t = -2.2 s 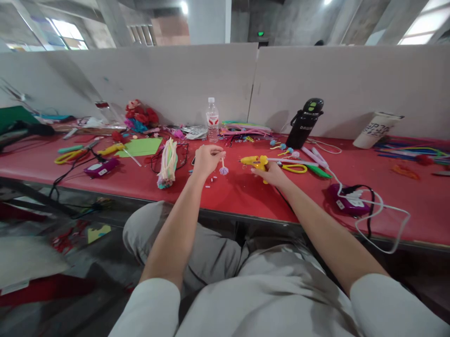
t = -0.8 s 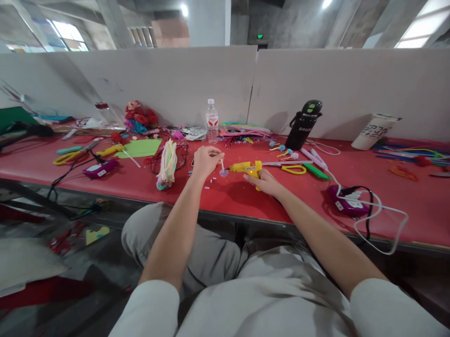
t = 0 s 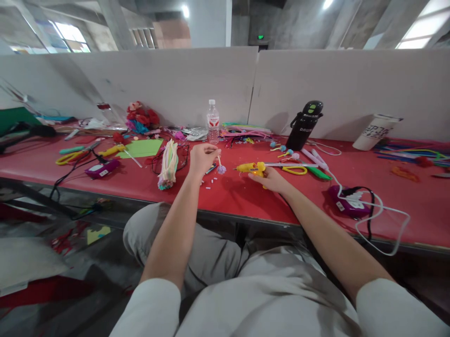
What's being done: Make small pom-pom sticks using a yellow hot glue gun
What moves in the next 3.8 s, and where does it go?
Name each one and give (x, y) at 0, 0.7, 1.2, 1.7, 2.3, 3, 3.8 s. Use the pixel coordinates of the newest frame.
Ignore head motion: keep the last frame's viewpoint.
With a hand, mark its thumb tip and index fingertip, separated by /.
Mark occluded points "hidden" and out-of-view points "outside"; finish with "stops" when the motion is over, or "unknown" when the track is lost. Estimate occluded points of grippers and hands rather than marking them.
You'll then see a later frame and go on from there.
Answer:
purple pom-pom stick: (221, 167) (217, 165) (214, 167) (224, 176) stops
yellow hot glue gun: (254, 169) (265, 168) stops
left hand: (222, 150)/(219, 150) (218, 149)/(215, 148) (218, 151)/(215, 150) (232, 161)/(229, 160) (233, 162)/(230, 160) (229, 160)/(228, 159) (227, 159)/(226, 159)
right hand: (250, 175)/(250, 174) (244, 190)/(247, 192) (217, 182)/(215, 183) (232, 161)/(232, 161) (235, 167)/(235, 165) (230, 171)/(229, 172) (228, 175)/(226, 176)

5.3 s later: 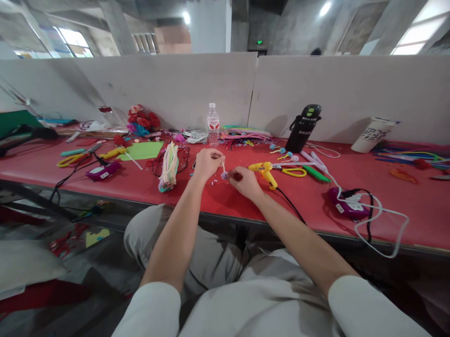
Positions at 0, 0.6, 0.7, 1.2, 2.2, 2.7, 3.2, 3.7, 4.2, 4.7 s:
purple pom-pom stick: (224, 173) (226, 172) (227, 172) (228, 173) (220, 169) (221, 168) (222, 170) (224, 171) (223, 169) (214, 167)
yellow hot glue gun: (264, 170) (264, 170) (264, 170) (264, 170) (264, 170) (261, 169) (249, 171) (250, 172) (250, 171) (261, 171)
left hand: (225, 158)/(224, 158) (229, 155)/(228, 155) (230, 156)/(229, 156) (231, 157)/(231, 157) (224, 152)/(220, 151) (223, 153)/(220, 153) (224, 154)/(220, 155) (225, 153)/(221, 156) (223, 153)/(219, 154) (215, 149)/(211, 150)
right hand: (230, 178)/(230, 178) (230, 173)/(239, 174) (229, 173)/(240, 174) (229, 173)/(240, 173) (238, 187)/(245, 189) (256, 179)/(264, 176) (244, 179)/(247, 185) (245, 179)/(249, 184) (245, 179)/(247, 183) (257, 181)/(262, 179)

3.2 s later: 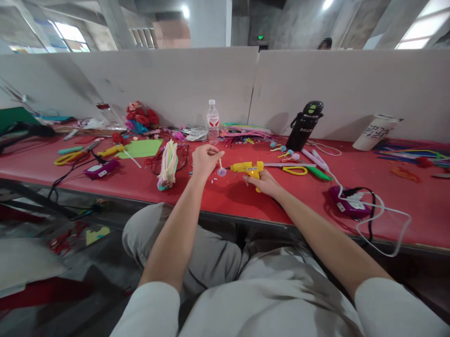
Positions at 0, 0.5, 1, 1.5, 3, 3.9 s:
purple pom-pom stick: (221, 168) (224, 169) (223, 168) (214, 165) (205, 168) (216, 173)
yellow hot glue gun: (250, 169) (250, 170) (250, 169) (262, 170) stops
left hand: (224, 152)/(219, 153) (225, 151)/(220, 154) (223, 150)/(219, 152) (215, 147)/(211, 148) (210, 151)/(206, 151) (223, 157)/(219, 157)
right hand: (244, 177)/(247, 184) (245, 177)/(249, 183) (245, 177)/(247, 181) (257, 180)/(262, 177) (218, 170)/(214, 169) (228, 172)/(228, 170)

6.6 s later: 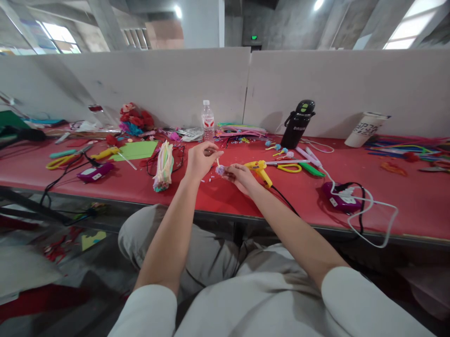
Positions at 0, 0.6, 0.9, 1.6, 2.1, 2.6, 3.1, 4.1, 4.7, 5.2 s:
purple pom-pom stick: (220, 168) (220, 168) (221, 168) (213, 166) (212, 168) (213, 168) (214, 168) (210, 163) (202, 165) (202, 166)
yellow hot glue gun: (259, 169) (259, 169) (259, 169) (256, 168) (245, 166) (240, 168) (240, 168) (245, 169) (250, 170) (250, 170)
left hand: (222, 152)/(218, 151) (224, 152)/(220, 151) (224, 153)/(222, 152) (217, 151)/(213, 150) (217, 152)/(213, 151) (216, 151)/(213, 151) (217, 151)/(214, 151) (209, 145)/(206, 145) (205, 147)/(203, 146) (205, 148)/(203, 146)
right hand: (225, 168)/(230, 170) (224, 169)/(230, 172) (224, 169)/(230, 171) (256, 179)/(268, 185) (240, 174)/(240, 171) (236, 175)/(239, 182) (235, 176)/(240, 183) (240, 178)/(240, 175) (238, 188)/(236, 184) (210, 181)/(209, 181)

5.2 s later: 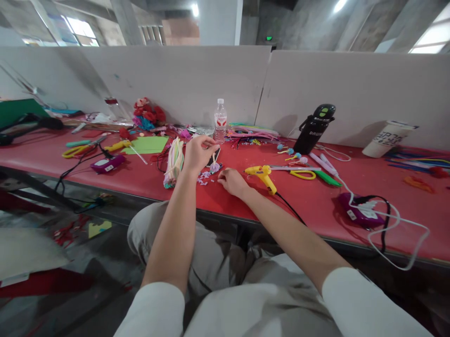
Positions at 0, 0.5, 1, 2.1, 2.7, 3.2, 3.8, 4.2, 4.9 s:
purple pom-pom stick: (214, 165) (218, 178) (219, 185) (220, 185) (225, 185) (223, 176) (223, 177) (222, 176) (227, 166)
left hand: (219, 146)/(216, 144) (230, 162)/(228, 162) (231, 170)/(234, 171) (231, 169)/(232, 171) (232, 169)/(233, 170) (230, 160)/(228, 159) (231, 161)/(229, 161) (229, 159)/(227, 160) (230, 147)/(230, 147)
right hand: (219, 180)/(219, 181) (231, 171)/(236, 170) (236, 169)/(243, 168) (234, 169)/(232, 171) (237, 168)/(235, 170) (231, 177)/(230, 179) (230, 178)/(227, 180) (229, 181)/(225, 181) (235, 168)/(240, 175)

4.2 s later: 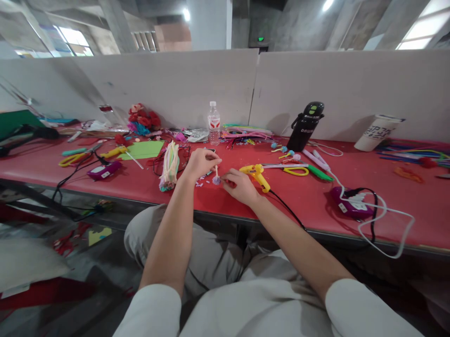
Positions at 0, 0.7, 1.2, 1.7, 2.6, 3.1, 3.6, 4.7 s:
purple pom-pom stick: (217, 177) (220, 167) (222, 169) (223, 169) (222, 167) (219, 165) (218, 169) (220, 169)
yellow hot glue gun: (256, 172) (256, 172) (256, 172) (256, 172) (256, 172) (254, 173) (246, 171) (246, 172)
left hand: (223, 161)/(221, 161) (221, 148)/(222, 149) (225, 150)/(225, 151) (230, 153)/(229, 153) (224, 157)/(225, 149) (220, 156)/(220, 149) (220, 161)/(221, 155) (222, 161)/(223, 154)
right hand: (223, 181)/(220, 182) (227, 169)/(233, 176) (227, 170)/(235, 176) (228, 171)/(236, 176) (230, 171)/(231, 174) (254, 183)/(262, 180) (240, 178)/(242, 181) (240, 178)/(246, 187)

